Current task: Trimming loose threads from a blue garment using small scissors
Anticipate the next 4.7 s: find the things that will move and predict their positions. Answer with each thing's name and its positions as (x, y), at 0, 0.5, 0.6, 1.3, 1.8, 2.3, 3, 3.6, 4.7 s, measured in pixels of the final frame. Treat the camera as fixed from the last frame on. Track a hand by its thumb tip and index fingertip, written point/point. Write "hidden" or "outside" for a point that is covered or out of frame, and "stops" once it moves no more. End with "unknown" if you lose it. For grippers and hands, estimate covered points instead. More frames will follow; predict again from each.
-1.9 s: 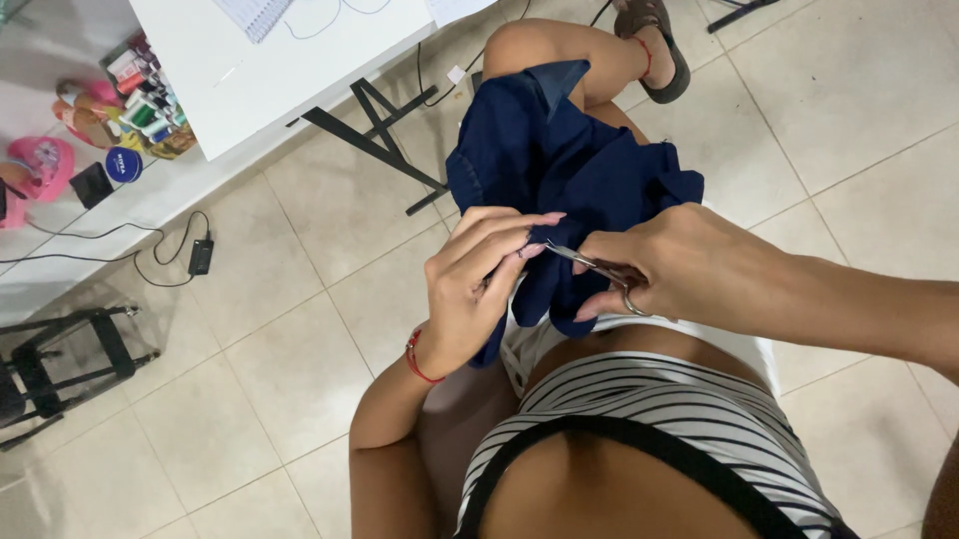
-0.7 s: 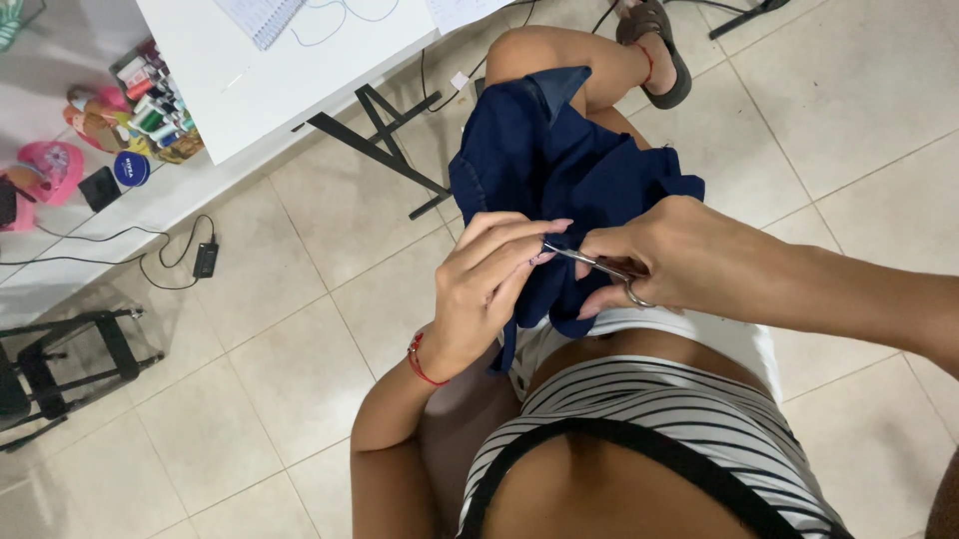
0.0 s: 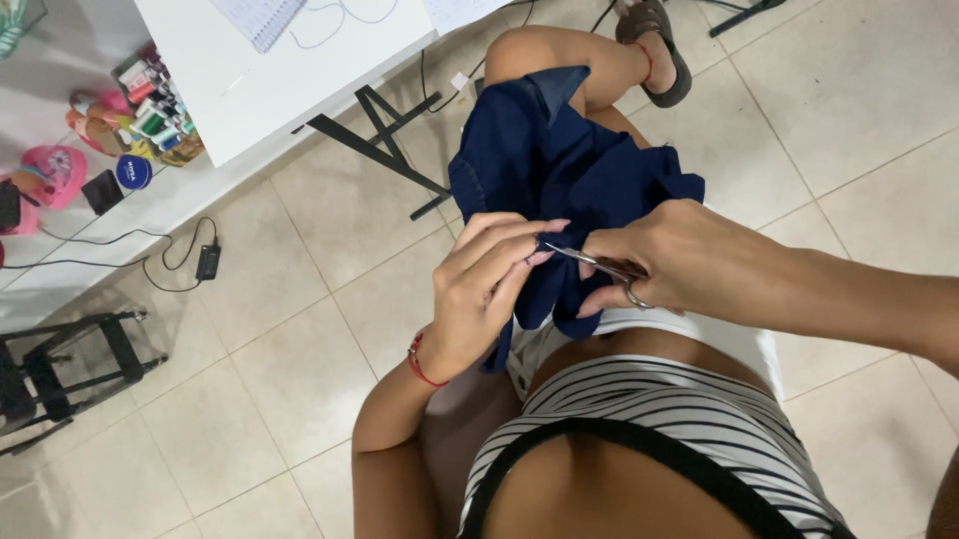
dark blue garment: (566, 183) (563, 184) (563, 186) (546, 183) (545, 185) (545, 186) (565, 186) stops
small metal scissors: (593, 262) (593, 263) (594, 260) (603, 218) (608, 228) (619, 197) (597, 277) stops
left hand: (531, 251)/(550, 249) (539, 254)/(552, 261) (535, 254)/(552, 255) (538, 245)/(540, 251) (552, 254)/(553, 248) (547, 252)/(558, 252) (537, 251)/(552, 244) (526, 246)/(548, 248) (526, 247)/(543, 248)
right hand: (587, 321)/(596, 277) (586, 321)/(616, 281) (584, 313)/(607, 284) (568, 247)/(590, 235) (578, 247)/(587, 239) (583, 225)/(587, 181) (582, 337)/(586, 272) (584, 343)/(596, 293) (581, 337)/(601, 295)

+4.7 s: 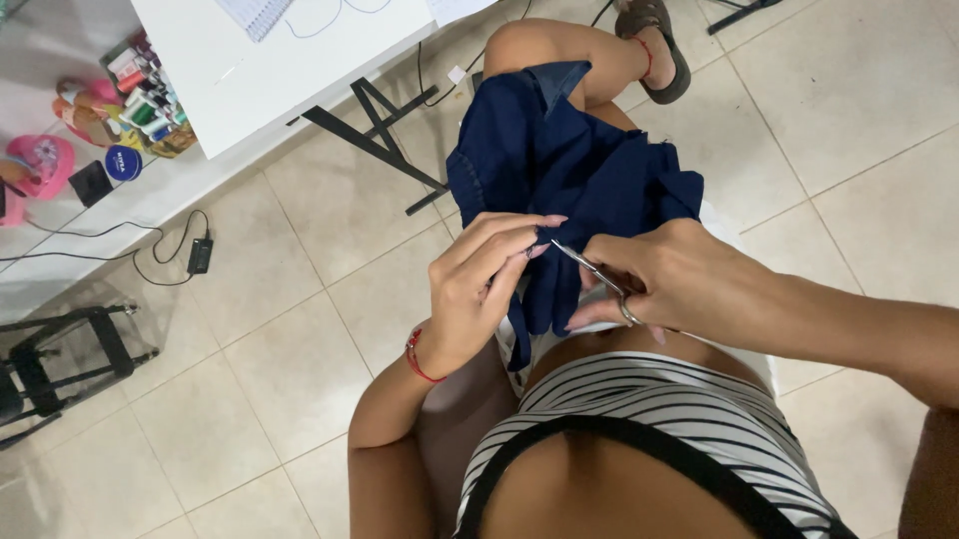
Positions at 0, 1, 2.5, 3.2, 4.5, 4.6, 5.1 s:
small metal scissors: (598, 274) (607, 229) (603, 286) (600, 271) stops
left hand: (525, 243)/(542, 244) (537, 248)/(547, 248) (538, 244)/(563, 242) (539, 246)/(556, 247) (539, 246)/(556, 249) (541, 248)/(553, 253) (545, 254)/(555, 259)
right hand: (579, 334)/(600, 291) (568, 269)/(593, 245) (596, 357)/(580, 278) (589, 325)/(586, 267) (586, 327)/(593, 277) (586, 323)/(590, 272) (587, 318)/(603, 273)

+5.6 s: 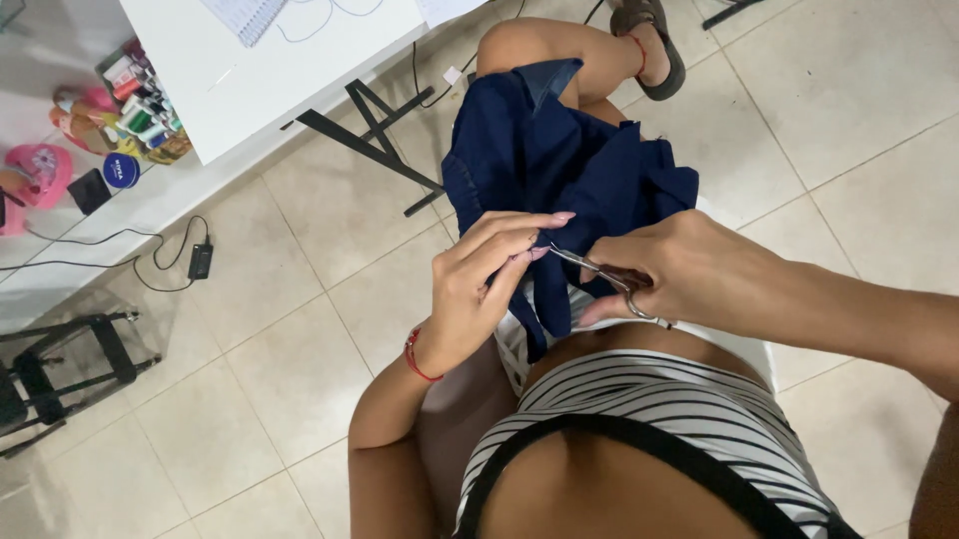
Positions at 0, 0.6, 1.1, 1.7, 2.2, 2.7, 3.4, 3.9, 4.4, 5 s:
dark blue garment: (562, 180) (561, 177) (539, 178) (544, 179) (548, 180) (560, 176) stops
small metal scissors: (598, 271) (601, 259) (596, 215) (616, 207) (634, 165) (593, 263) (593, 251) (606, 272) stops
left hand: (537, 245)/(547, 248) (538, 246)/(549, 246) (541, 248)/(546, 247) (553, 248)/(548, 241) (547, 237)/(549, 234) (543, 235)/(551, 235) (546, 233)/(558, 235) (544, 235)/(551, 241) (549, 237)/(556, 241) (557, 243)/(565, 244)
right hand: (587, 329)/(611, 286) (588, 312)/(604, 275) (562, 261)/(579, 242) (577, 246)/(583, 230) (588, 235)/(601, 151) (582, 318)/(577, 253) (573, 290)/(604, 268) (579, 338)/(603, 302) (578, 311)/(591, 279) (582, 319)/(599, 300)

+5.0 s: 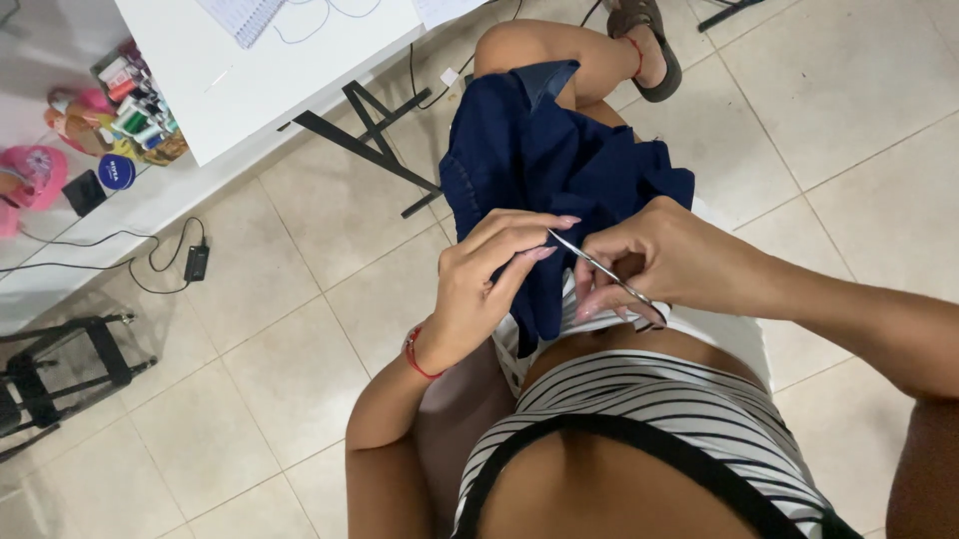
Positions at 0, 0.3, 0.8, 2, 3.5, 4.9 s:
small metal scissors: (602, 271) (602, 271) (599, 285) (600, 284) (631, 265) (633, 195)
right hand: (579, 320)/(596, 301) (574, 333)/(586, 310) (568, 338)/(583, 319) (571, 328)/(583, 304) (581, 282)/(588, 271) (574, 221)/(583, 202)

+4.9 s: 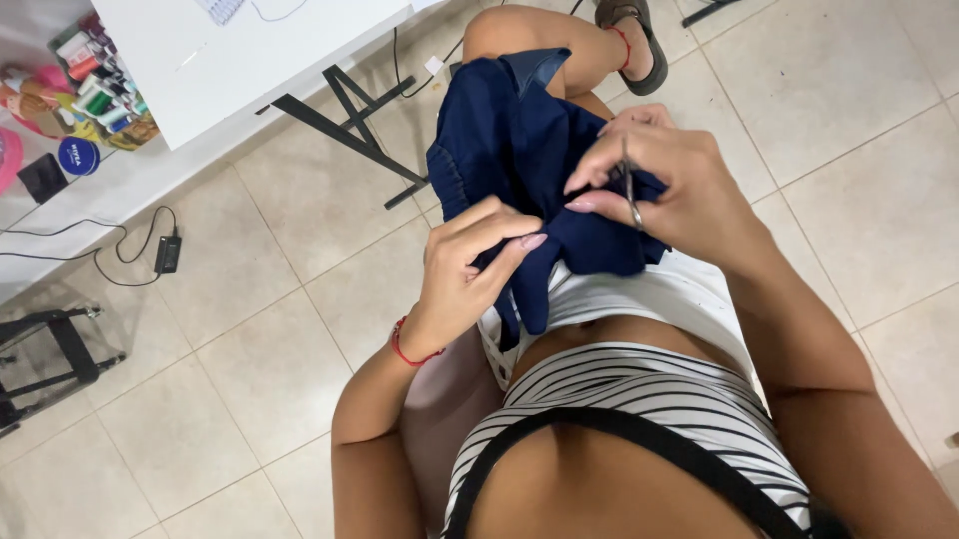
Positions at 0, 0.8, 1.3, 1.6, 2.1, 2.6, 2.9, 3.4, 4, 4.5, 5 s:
dark blue garment: (536, 172) (551, 163) (553, 163) (554, 159) (563, 158) (557, 157) (543, 165) (535, 180) stops
small metal scissors: (628, 183) (578, 273) (580, 263) (578, 260) (594, 259) (591, 259) (579, 258) (576, 282) (577, 276) (576, 280) (625, 229)
left hand: (537, 232)/(542, 234) (523, 217)/(542, 217) (528, 219)/(548, 225) (532, 217)/(549, 223) (537, 212)/(559, 223) (538, 217)/(559, 225) (527, 225)/(550, 230) (516, 235)/(539, 239) (519, 237)/(539, 239) (519, 235)/(540, 240) (513, 230)/(526, 235)
right hand: (568, 209)/(577, 190) (556, 332)/(543, 273) (559, 323)/(553, 277) (554, 313)/(550, 276) (575, 310)/(558, 285) (571, 302)/(558, 281) (555, 301)/(559, 286) (556, 333)/(551, 310) (545, 309)/(556, 291) (550, 332)/(563, 309) (571, 233)/(584, 192)

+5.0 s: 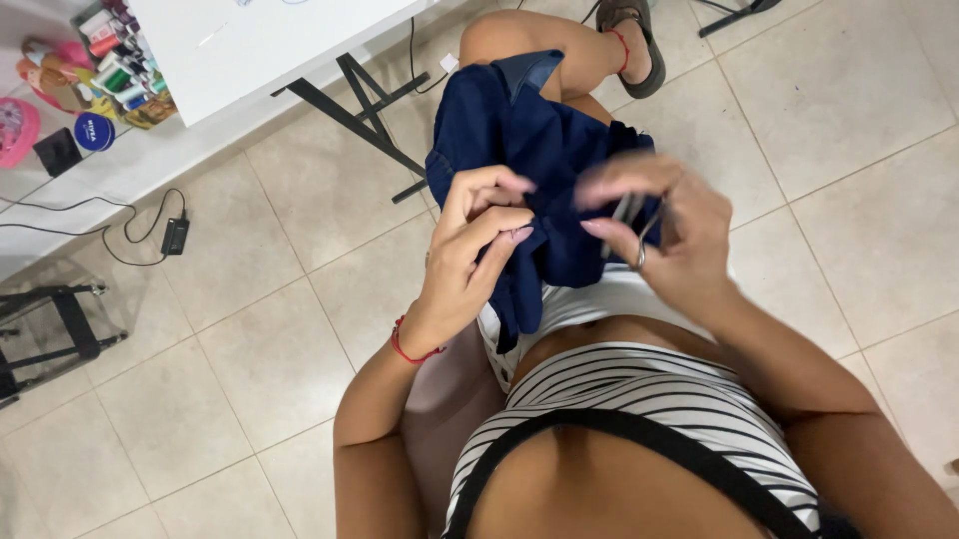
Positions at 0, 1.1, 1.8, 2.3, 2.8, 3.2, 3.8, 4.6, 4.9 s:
small metal scissors: (629, 225) (611, 182) (573, 270) (577, 269) (578, 266) (583, 272) (583, 265) (597, 218) (619, 201)
left hand: (518, 221)/(530, 227) (529, 226)/(536, 221) (529, 226)/(538, 222) (529, 224)/(542, 220) (527, 226)/(543, 225) (530, 225)/(546, 224) (532, 230)/(550, 226) (530, 226)/(540, 224) (530, 223)/(537, 221)
right hand: (575, 227)/(591, 187) (556, 200)/(559, 187) (555, 337)/(522, 278) (559, 335)/(522, 281) (559, 318)/(555, 294) (563, 320)/(553, 304) (561, 309)/(559, 298) (551, 233)/(557, 213) (564, 212)/(573, 209)

